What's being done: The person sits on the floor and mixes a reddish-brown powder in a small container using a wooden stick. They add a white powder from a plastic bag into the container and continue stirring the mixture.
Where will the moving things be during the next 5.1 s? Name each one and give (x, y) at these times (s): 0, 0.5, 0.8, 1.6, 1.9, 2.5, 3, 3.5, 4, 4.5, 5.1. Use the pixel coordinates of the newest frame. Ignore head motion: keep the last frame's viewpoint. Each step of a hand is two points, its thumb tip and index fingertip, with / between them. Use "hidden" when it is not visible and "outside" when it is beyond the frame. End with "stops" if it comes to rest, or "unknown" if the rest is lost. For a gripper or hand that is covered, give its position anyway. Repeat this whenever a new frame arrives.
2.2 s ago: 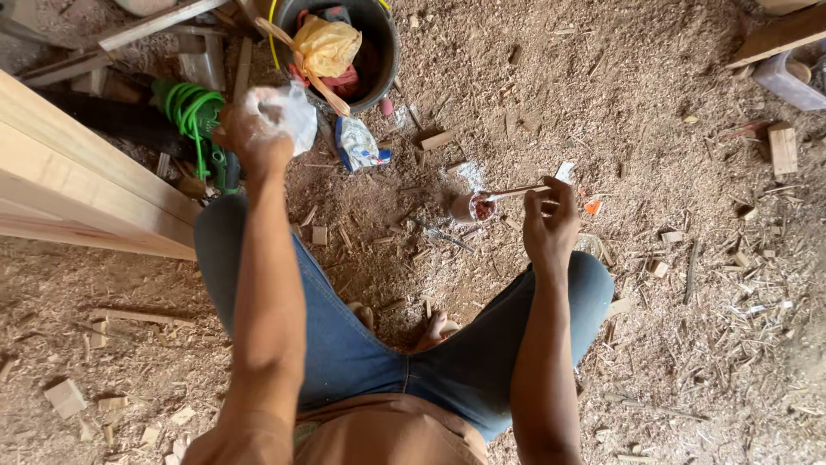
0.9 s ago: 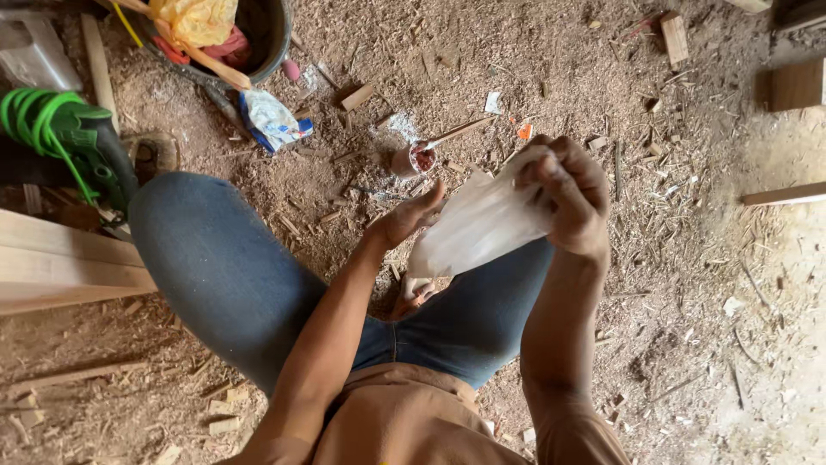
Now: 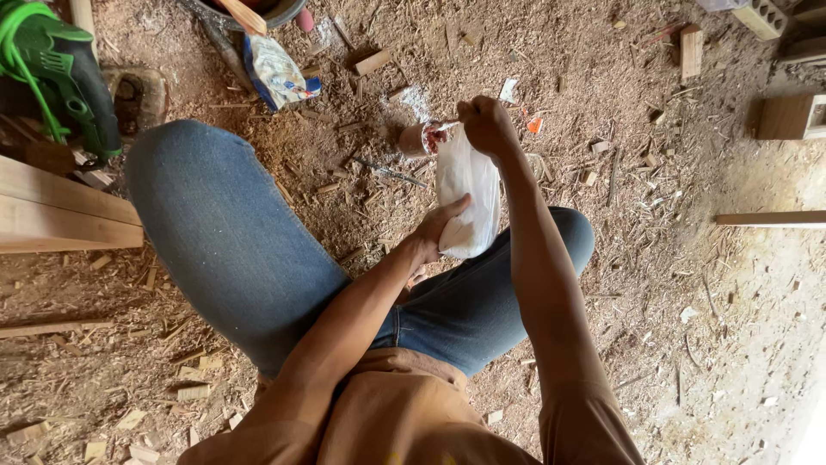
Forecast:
translucent plastic bag of white powder: (467, 191) (465, 193) (463, 190) (466, 191) (441, 175) (332, 123) (347, 121) (340, 140) (340, 131) (324, 127) (320, 134)
left hand: (466, 196)/(472, 205) (467, 183)/(477, 196) (467, 183)/(476, 196) (467, 199)/(467, 204) (443, 188)/(435, 154) (353, 142)/(343, 135) (332, 112)/(331, 114) (343, 100)/(353, 102) (349, 114)/(345, 96) (336, 117)/(333, 109) (313, 105)/(325, 109)
right hand: (463, 106)/(467, 127) (453, 108)/(456, 126) (452, 108)/(459, 126) (490, 115)/(486, 132) (495, 163)/(480, 168) (368, 125)/(364, 134) (395, 98)/(387, 102) (358, 119)/(356, 115) (362, 98)/(358, 103) (354, 116)/(343, 123) (351, 136)/(351, 139)

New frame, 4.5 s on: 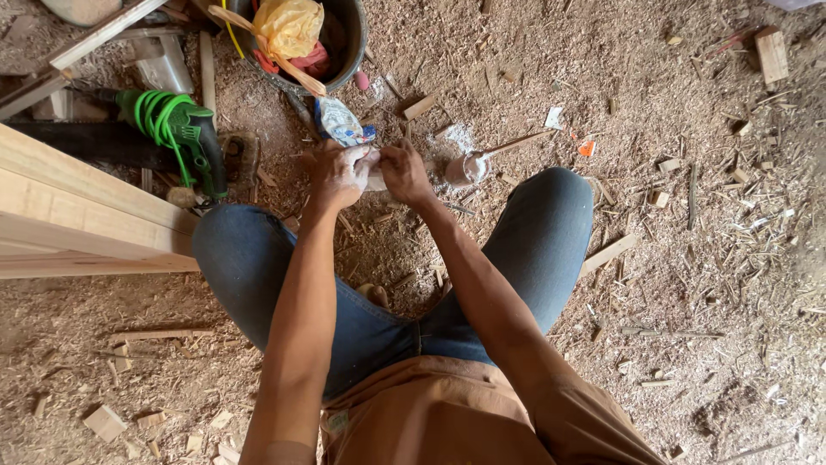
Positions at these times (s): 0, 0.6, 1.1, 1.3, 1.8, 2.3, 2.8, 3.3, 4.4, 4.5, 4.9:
translucent plastic bag of white powder: (370, 174) (365, 179) (377, 166) (379, 168) (359, 177) (356, 175) (232, 88) (239, 90) stops
small round mixing container: (467, 169) (467, 169) (467, 169) (467, 169) (467, 169) (467, 169) (467, 169) (467, 169) (463, 160) (458, 162) (443, 207)
wooden stirring stick: (515, 143) (515, 143) (515, 143) (515, 143) (515, 143) (515, 143) (515, 143) (515, 143) (499, 118) (494, 114) (494, 171)
left hand: (366, 160)/(366, 155) (349, 153)/(361, 156) (357, 152)/(365, 157) (329, 150)/(327, 155) (317, 197)/(318, 186) (308, 189)/(306, 191) (298, 189)/(300, 189) (376, 185)/(367, 198) (433, 180)/(417, 142) (444, 190)/(420, 128) (462, 232)/(450, 179)
right hand: (384, 159)/(375, 166) (373, 173)/(374, 176) (371, 167)/(378, 180) (384, 204)/(395, 218) (368, 196)/(386, 202) (360, 182)/(344, 176) (230, 104)/(228, 98) (482, 199)/(501, 213) (445, 171)/(470, 149) (440, 175)/(463, 151) (473, 183)/(489, 126)

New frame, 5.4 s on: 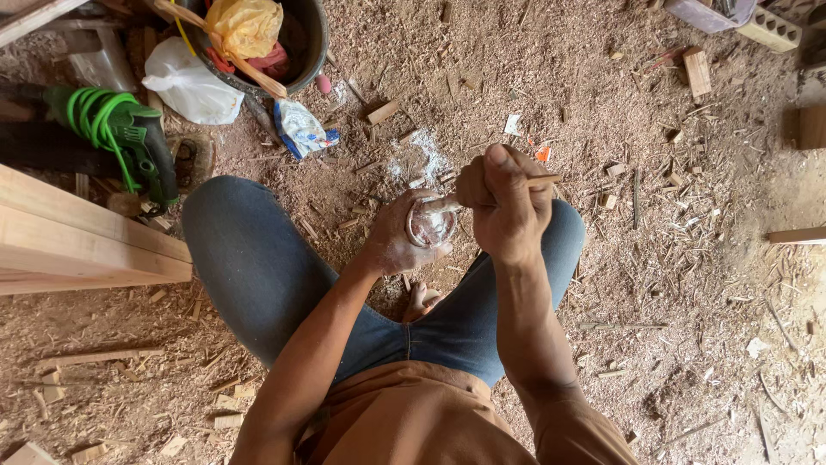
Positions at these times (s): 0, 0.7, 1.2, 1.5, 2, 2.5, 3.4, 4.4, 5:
small round mixing container: (430, 222) (421, 217) (419, 218) (415, 215) (412, 208) (413, 205) (410, 209) stops
wooden stirring stick: (493, 192) (465, 202) (462, 200) (464, 196) (446, 195) (462, 193) (455, 197) (442, 203) (442, 202)
left hand: (449, 251)/(435, 197) (447, 244)/(429, 187) (443, 241)/(424, 188) (443, 239)/(420, 185) (444, 223)/(415, 180) (442, 217)/(412, 176) (444, 215)/(411, 175) (441, 227)/(418, 181) (440, 227)/(418, 186)
right hand: (504, 162)/(500, 206) (475, 169)/(475, 211) (470, 173)/(472, 213) (471, 163)/(471, 204) (471, 160)/(464, 196) (478, 163)/(464, 198) (481, 165)/(473, 202) (459, 180)/(458, 215) (477, 160)/(462, 197)

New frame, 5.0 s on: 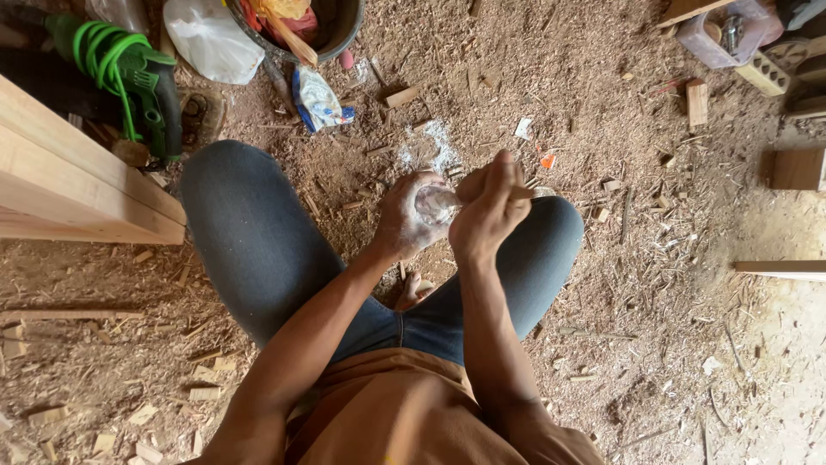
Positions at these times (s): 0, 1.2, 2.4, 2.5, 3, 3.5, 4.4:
wooden stirring stick: (483, 196) (488, 224) (518, 217) (502, 210) (492, 221) (514, 224) (518, 246)
left hand: (456, 220)/(441, 177) (460, 222)/(446, 178) (460, 226)/(452, 184) (466, 223)/(457, 181) (462, 222)/(453, 177) (461, 225)/(453, 179) (463, 230)/(460, 185)
right hand: (517, 159)/(494, 194) (523, 198)/(497, 228) (540, 192)/(526, 227) (532, 196)/(511, 229) (504, 206)/(499, 236) (505, 215)/(506, 251) (531, 255)/(511, 266)

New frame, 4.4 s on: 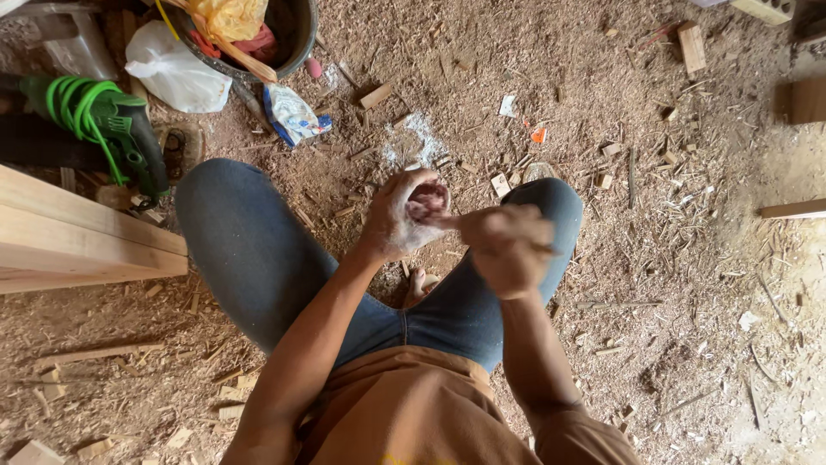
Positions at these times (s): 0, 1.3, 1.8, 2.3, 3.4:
small round mixing container: (427, 203) (430, 199) (442, 213) (441, 211) (435, 206)
wooden stirring stick: (490, 232) (529, 227) (527, 208) (516, 211) (494, 232)
left hand: (446, 222)/(433, 178) (458, 219)/(433, 173) (463, 227)/(449, 182) (456, 223)/(449, 184) (460, 227)/(440, 173)
right hand: (503, 240)/(488, 253) (582, 216)/(559, 243) (560, 178)/(549, 211) (546, 175)/(538, 209) (515, 219)/(503, 242)

